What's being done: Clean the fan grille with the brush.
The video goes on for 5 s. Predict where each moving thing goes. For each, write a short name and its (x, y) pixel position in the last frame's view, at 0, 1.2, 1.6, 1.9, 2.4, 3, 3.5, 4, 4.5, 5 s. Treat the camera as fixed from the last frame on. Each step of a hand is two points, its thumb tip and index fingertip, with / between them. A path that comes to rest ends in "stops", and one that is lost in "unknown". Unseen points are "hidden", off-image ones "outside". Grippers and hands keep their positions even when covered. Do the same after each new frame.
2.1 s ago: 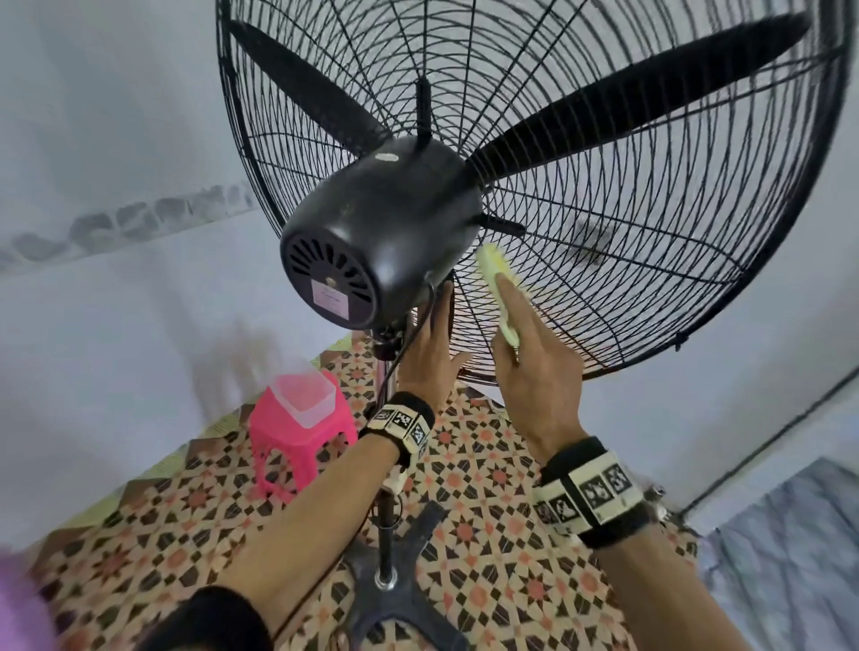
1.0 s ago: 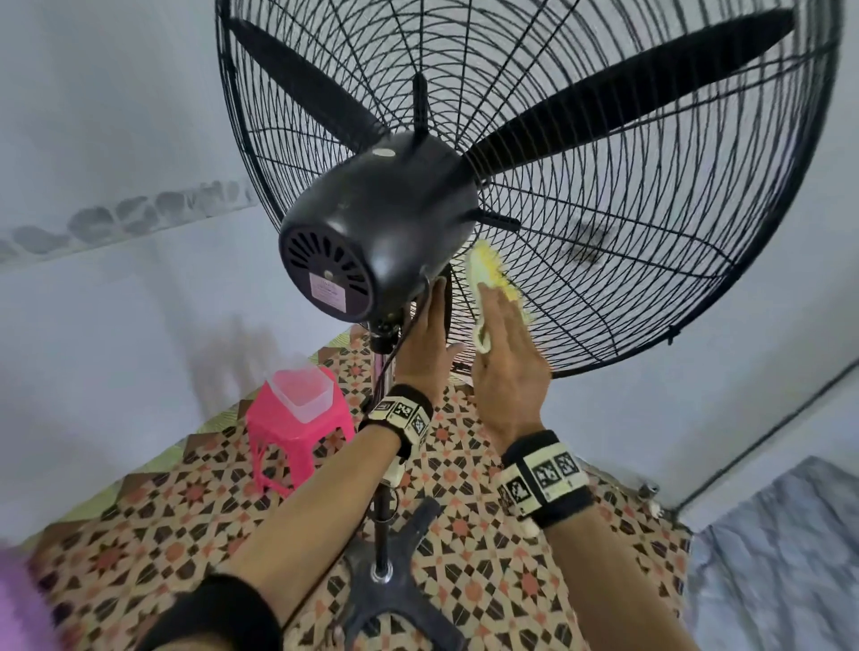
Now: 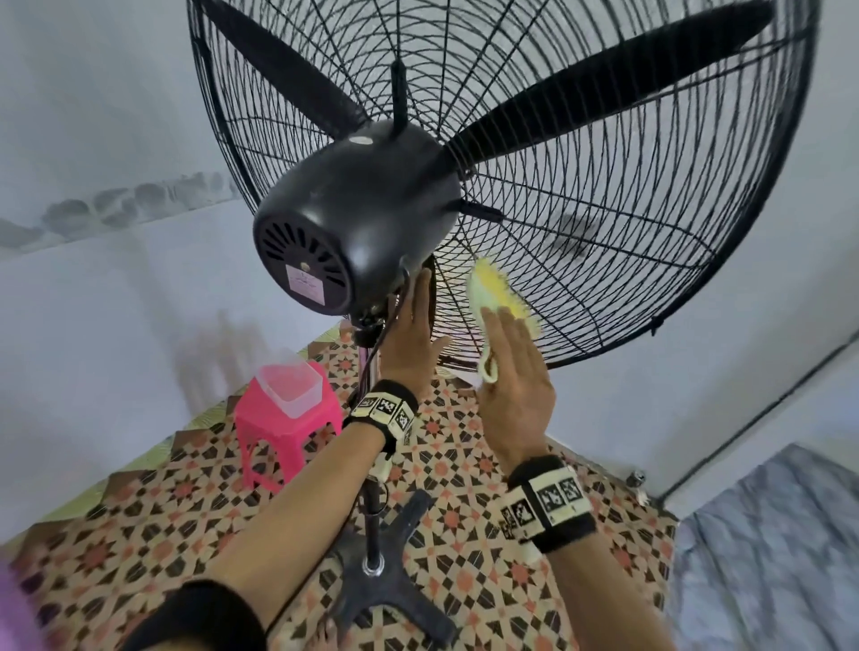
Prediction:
pale green hand brush with yellow bristles: (494, 298) (465, 311) (497, 320) (512, 348) (524, 347) (494, 364) (501, 382) (533, 399) (521, 450) (512, 400)
left hand: (450, 341)/(419, 271) (451, 339)/(421, 272) (459, 334)/(422, 284) (487, 358)/(501, 321) (465, 348)/(507, 339) (435, 378)/(479, 366) (486, 395)/(509, 336) (507, 388)/(518, 382) (499, 432)/(495, 429) (491, 408)/(485, 401)
right hand: (484, 374)/(490, 314) (476, 364)/(467, 311) (500, 362)/(504, 324) (513, 361)/(518, 339) (614, 322)/(622, 316) (607, 326)/(616, 326) (603, 328)/(614, 329) (608, 335)/(618, 336) (604, 335)/(618, 338) (591, 353)/(605, 337)

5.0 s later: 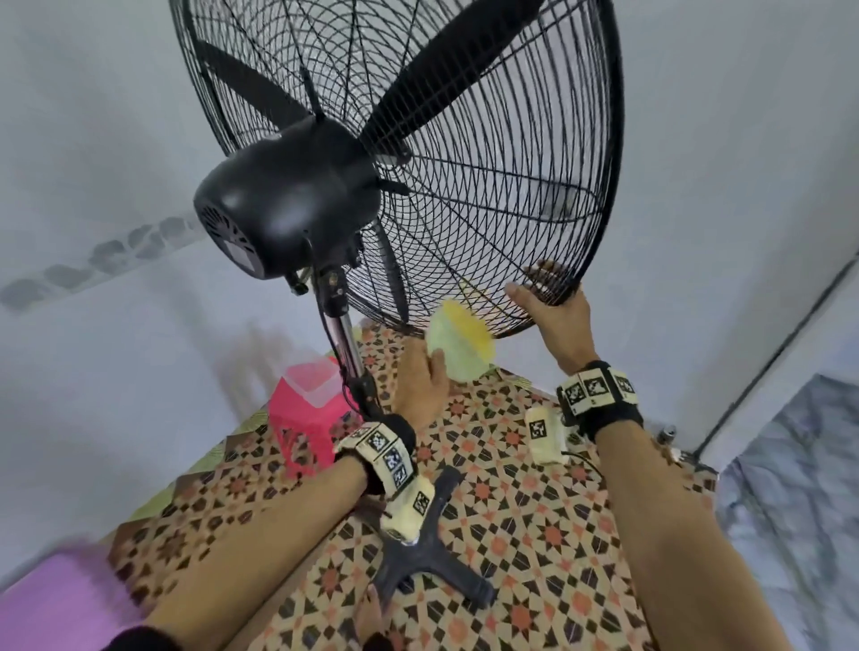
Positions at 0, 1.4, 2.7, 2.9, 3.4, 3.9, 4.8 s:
pale green hand brush with yellow bristles: (459, 341) (479, 365) (485, 362) (512, 354) (477, 371) (525, 352) (411, 337)
left hand: (440, 349)/(437, 345) (474, 378)/(476, 383) (475, 378)/(476, 377) (504, 377)/(507, 384) (479, 387)/(485, 394) (518, 372)/(524, 382) (400, 346)/(392, 333)

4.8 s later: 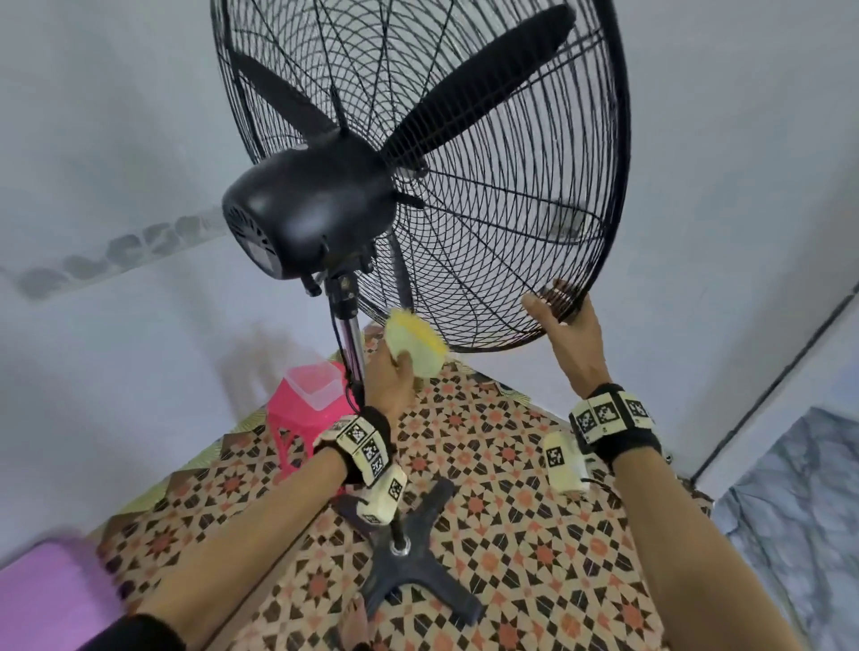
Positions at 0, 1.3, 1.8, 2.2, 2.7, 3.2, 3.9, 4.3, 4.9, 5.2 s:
pale green hand brush with yellow bristles: (416, 344) (417, 227) (425, 249) (427, 266) (428, 283) (441, 289) (457, 310) (487, 338) (544, 401) (532, 356)
left hand: (405, 351)/(399, 339) (414, 239)/(388, 203) (409, 259)/(402, 226) (408, 272)/(412, 239) (408, 288)/(403, 251) (423, 299)/(418, 262) (439, 323)/(434, 288) (468, 353)/(460, 314) (535, 403)/(550, 365) (521, 399)/(555, 378)
right hand: (527, 296)/(549, 288) (551, 224)/(588, 226) (563, 193)/(598, 195) (561, 192)/(598, 194) (550, 205)/(594, 212) (545, 208)/(594, 209) (549, 208)/(601, 209) (541, 214)/(598, 206) (542, 221)/(599, 215) (536, 218)/(595, 209)

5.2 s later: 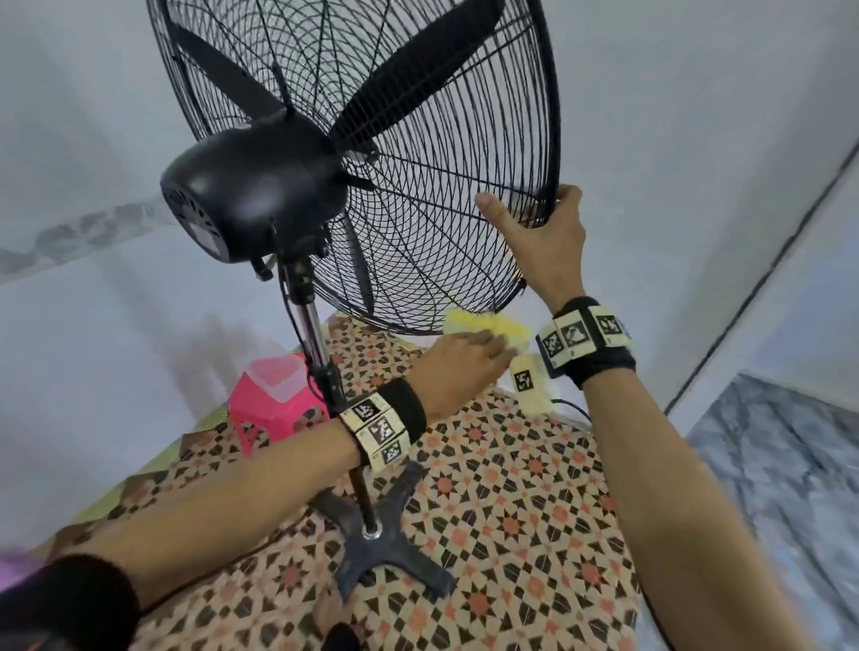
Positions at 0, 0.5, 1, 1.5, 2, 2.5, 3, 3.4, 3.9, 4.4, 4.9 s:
pale green hand brush with yellow bristles: (486, 330) (465, 330) (481, 325) (457, 321) (359, 256) (372, 221) (371, 229) (370, 242) (378, 213) (371, 227) (385, 235)
left hand: (477, 371)/(508, 350) (496, 372)/(491, 353) (507, 375)/(505, 344) (469, 367)/(495, 328) (336, 228)/(321, 187) (351, 210)/(349, 214) (357, 218)/(354, 227) (357, 242)/(350, 255) (355, 213)/(350, 232) (343, 220)/(344, 236) (360, 231)/(355, 249)

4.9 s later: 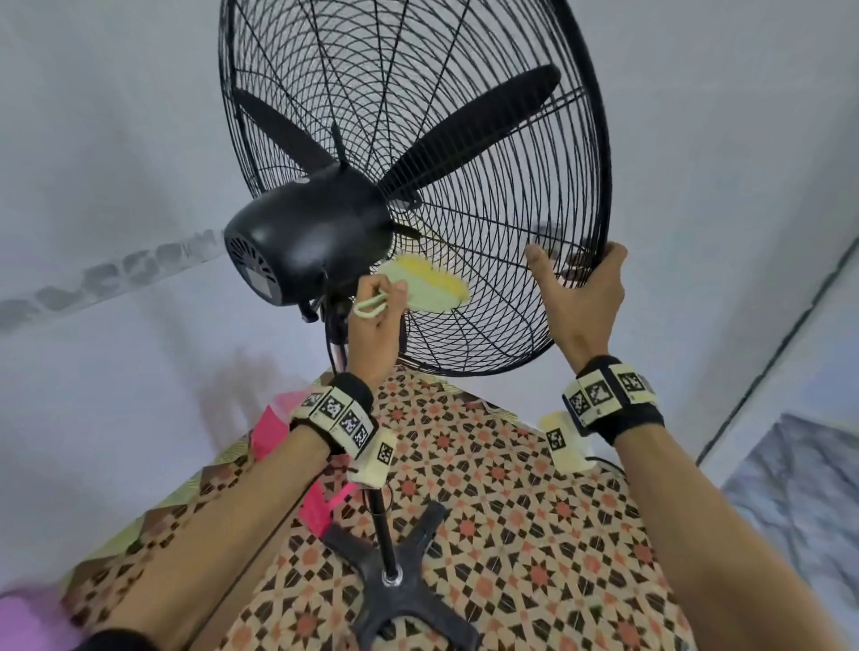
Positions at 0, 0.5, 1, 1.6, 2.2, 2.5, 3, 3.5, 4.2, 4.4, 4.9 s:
pale green hand brush with yellow bristles: (424, 285) (429, 270) (424, 305) (462, 290) (461, 283) (464, 259) (461, 298) (494, 261) (513, 285) (508, 299) (517, 319)
black pedestal fan with wire grille: (377, 201) (372, 203) (376, 202) (366, 198) (347, 172) (346, 175) (352, 178) (354, 181) (360, 180) (361, 182) (366, 184)
left hand: (401, 281)/(394, 298) (408, 273)/(403, 287) (417, 306)/(403, 320) (426, 261)/(476, 263) (417, 175)/(477, 175) (429, 175)/(485, 170) (423, 171)/(483, 171) (424, 168)/(483, 172) (452, 177)/(491, 173) (476, 159)/(558, 158) (492, 162)/(556, 154)
right hand: (534, 244)/(583, 246) (532, 246)/(583, 248) (536, 245)/(584, 245) (451, 302)/(477, 246) (448, 285)/(452, 299) (450, 268)/(451, 281) (454, 293)/(453, 303) (474, 267)/(476, 283) (505, 283)/(502, 297) (505, 295)/(504, 309) (528, 316)/(524, 330)

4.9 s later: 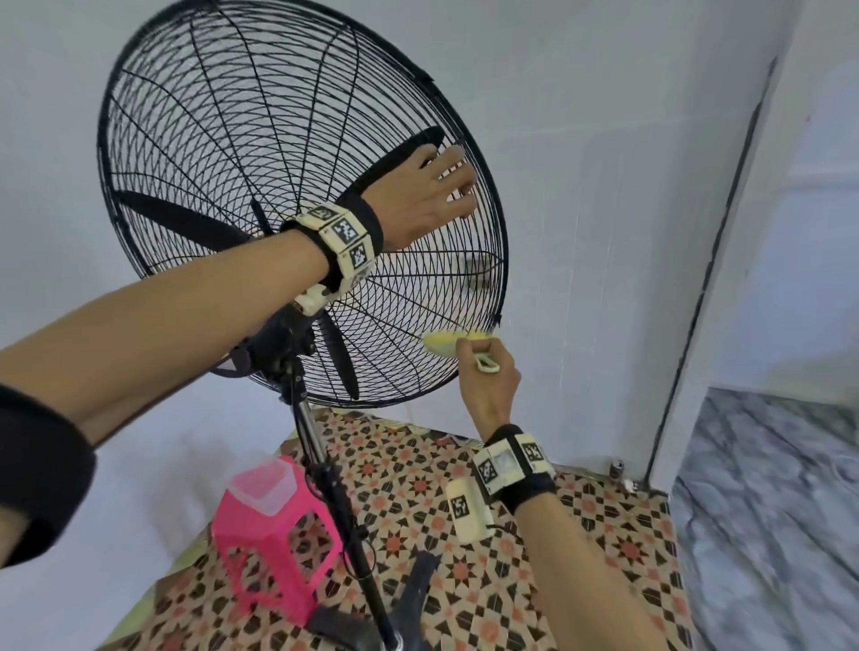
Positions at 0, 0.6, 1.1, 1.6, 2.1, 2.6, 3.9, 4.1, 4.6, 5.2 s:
pale green hand brush with yellow bristles: (458, 345) (478, 290) (480, 305) (476, 332) (494, 345) (508, 340) (532, 265) (490, 279) (409, 289) (364, 278)
black pedestal fan with wire grille: (298, 248) (296, 247) (294, 248) (290, 247) (324, 249) (333, 253) (328, 246) (323, 248) (314, 250) (314, 250)
left hand: (408, 214)/(460, 201) (416, 209)/(458, 201) (413, 208)/(456, 200) (412, 211)/(453, 199) (412, 208)/(452, 198) (415, 207)/(451, 199) (419, 205)/(452, 200) (414, 210)/(456, 196) (348, 217)/(413, 140) (337, 193)/(398, 133)
right hand: (467, 340)/(466, 354) (491, 294)/(493, 304) (503, 309)/(500, 306) (501, 326)/(497, 331) (510, 341)/(509, 344) (511, 342)/(517, 341) (551, 269)/(548, 272) (506, 283)/(509, 281) (396, 292)/(403, 289) (333, 313)/(328, 294)

